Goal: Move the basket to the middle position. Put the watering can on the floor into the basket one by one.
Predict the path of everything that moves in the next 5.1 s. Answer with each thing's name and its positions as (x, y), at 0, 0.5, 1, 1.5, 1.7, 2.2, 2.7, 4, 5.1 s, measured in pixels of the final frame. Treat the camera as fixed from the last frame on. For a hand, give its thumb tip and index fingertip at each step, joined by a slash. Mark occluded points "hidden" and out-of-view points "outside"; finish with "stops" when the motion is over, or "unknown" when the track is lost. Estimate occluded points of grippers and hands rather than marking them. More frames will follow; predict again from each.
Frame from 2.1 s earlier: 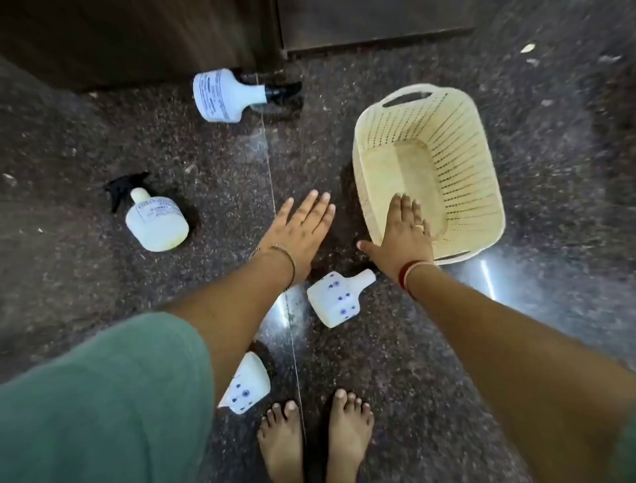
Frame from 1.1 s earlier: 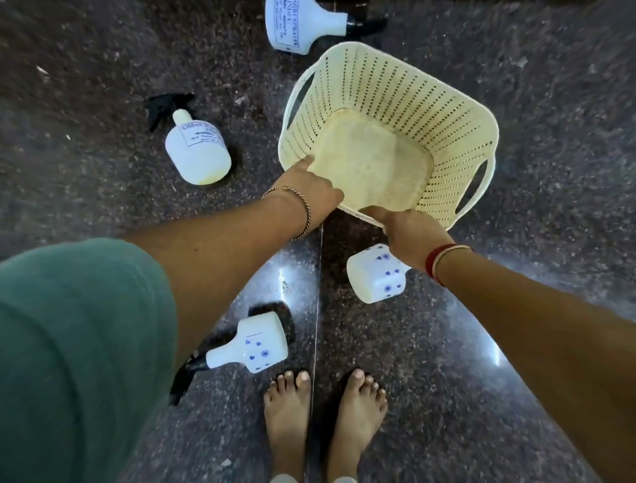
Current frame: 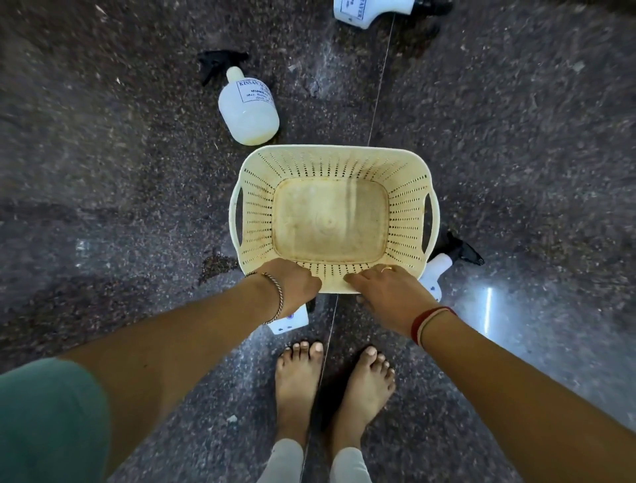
white spray bottle with blue flowers: (432, 279) (432, 279) (423, 287) (336, 194) (269, 211) (274, 225) (283, 222) (283, 222) (287, 235)
white spray bottle with blue flowers: (289, 320) (289, 320) (289, 320) (289, 320) (289, 320) (289, 320) (289, 320) (332, 284) (299, 180)
left hand: (292, 289)/(299, 280) (311, 244)/(300, 196) (300, 247)/(287, 202) (290, 235)/(272, 191) (237, 243)/(233, 196) (205, 293)/(178, 263) (235, 330)/(210, 279) (279, 257)/(240, 198) (278, 227)/(256, 240)
right hand: (358, 294)/(345, 272) (465, 252)/(465, 267) (432, 251)/(445, 255) (333, 168)/(367, 141) (277, 220)/(279, 194) (278, 235)/(274, 209) (233, 338)/(211, 311) (292, 268)/(302, 249) (301, 186)/(290, 160)

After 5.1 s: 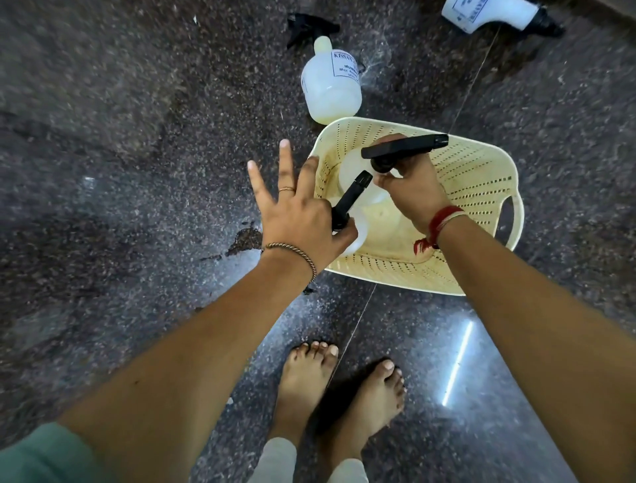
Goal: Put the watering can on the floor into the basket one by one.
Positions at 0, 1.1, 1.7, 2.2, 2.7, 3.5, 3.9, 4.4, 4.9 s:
yellowish labelled spray bottle: (331, 84) (331, 84) (331, 84) (336, 93) (338, 96) (346, 97) outside (453, 262) (404, 248)
white labelled spray bottle: (482, 11) (482, 11) (482, 11) (482, 11) outside (470, 39) outside (633, 147) (501, 188)
left hand: (352, 217)/(316, 224) (378, 242)/(323, 210) (334, 40)/(269, 29) (366, 63)/(325, 66) (368, 74)/(333, 61) (366, 72)/(344, 60) outside (488, 257)/(467, 229) (425, 249)/(406, 235)
right hand: (376, 179)/(374, 149) (449, 181)/(431, 135) (497, 52)/(510, 15) (484, 52)/(526, 11) outside outside outside outside/(630, 74) (490, 186)/(489, 155)

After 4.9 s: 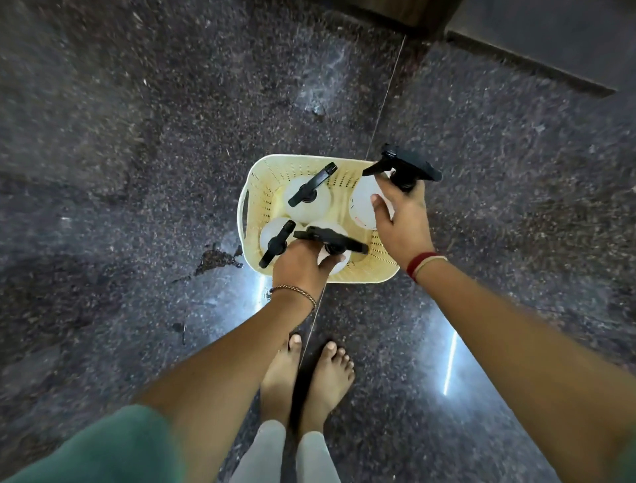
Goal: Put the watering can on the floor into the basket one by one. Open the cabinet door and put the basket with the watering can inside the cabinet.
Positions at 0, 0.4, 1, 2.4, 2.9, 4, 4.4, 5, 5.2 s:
cream plastic basket: (323, 219) (323, 219) (323, 219) (323, 219) (323, 219) (324, 215) (326, 224) (372, 242) (412, 178)
white spray bottle with blue flowers: (307, 198) (307, 198) (307, 198) (307, 198) (316, 201) (322, 204) stops
yellowish labelled spray bottle: (330, 251) (340, 245) (338, 245) (340, 247) (342, 254) stops
white labelled spray bottle: (376, 200) (366, 211) (361, 207) (357, 205) (358, 208) (361, 215) stops
left hand: (338, 250)/(327, 241) (352, 247)/(332, 242) (348, 261)/(339, 264) (353, 225)/(315, 227) (307, 177)/(299, 175) unknown
right hand: (376, 197)/(374, 174) (357, 219)/(355, 197) (374, 232)/(362, 221) (372, 191)/(378, 191) (372, 191)/(376, 190) (389, 243)/(382, 235) (394, 260)/(388, 247) (450, 323)/(440, 294) (484, 264)/(479, 237)

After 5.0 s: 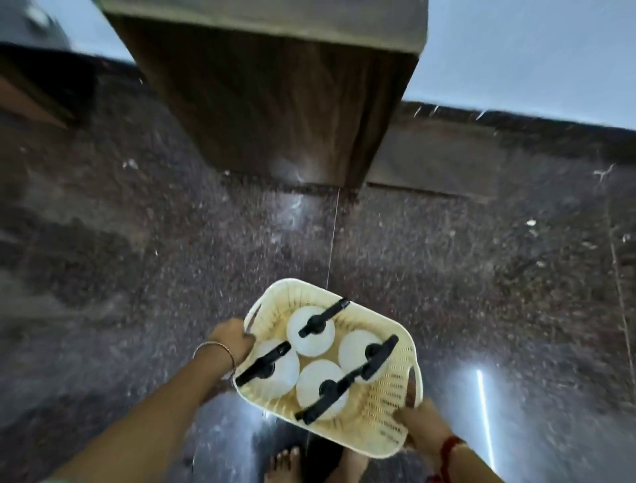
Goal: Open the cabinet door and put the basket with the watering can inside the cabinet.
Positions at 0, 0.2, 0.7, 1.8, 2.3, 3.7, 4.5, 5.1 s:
cream plastic basket: (328, 367) (347, 316) (433, 250) (491, 269) (450, 272) (285, 190) (277, 132) (275, 110)
dark wooden cabinet door: (273, 110) (273, 110) (273, 110) (254, 120) (209, 158) (125, 113) stops
left hand: (251, 337)/(243, 341) (271, 287)/(264, 293) (367, 162)/(344, 157) (411, 126)/(404, 128) (329, 333)/(325, 321) (251, 313)/(244, 305) (219, 141)/(227, 135) (226, 126)/(230, 121)
right hand: (397, 422)/(383, 400) (410, 369)/(401, 350) (489, 307)/(477, 281) (506, 348)/(504, 326) (493, 340)/(483, 315) (335, 233)/(329, 225) (327, 166)/(321, 158) (327, 131)/(323, 128)

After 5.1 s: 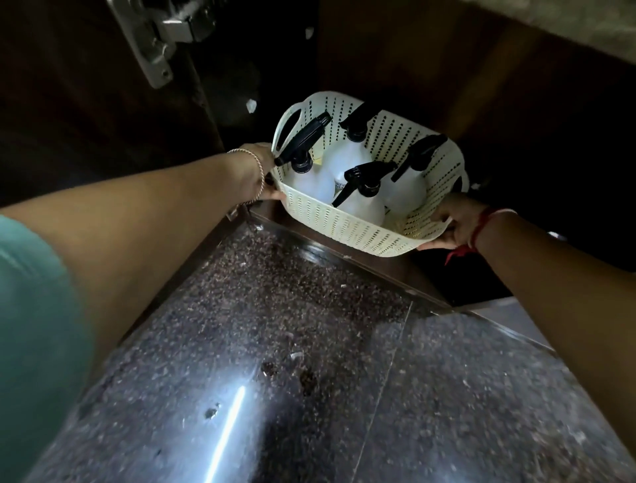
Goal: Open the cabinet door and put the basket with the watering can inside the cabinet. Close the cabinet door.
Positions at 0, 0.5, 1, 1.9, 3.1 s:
left hand: (281, 173)/(291, 168) (283, 159)/(287, 165) (209, 280)/(225, 253) unknown
right hand: (434, 226)/(425, 217) (427, 203)/(424, 204) (340, 240)/(371, 169) unknown

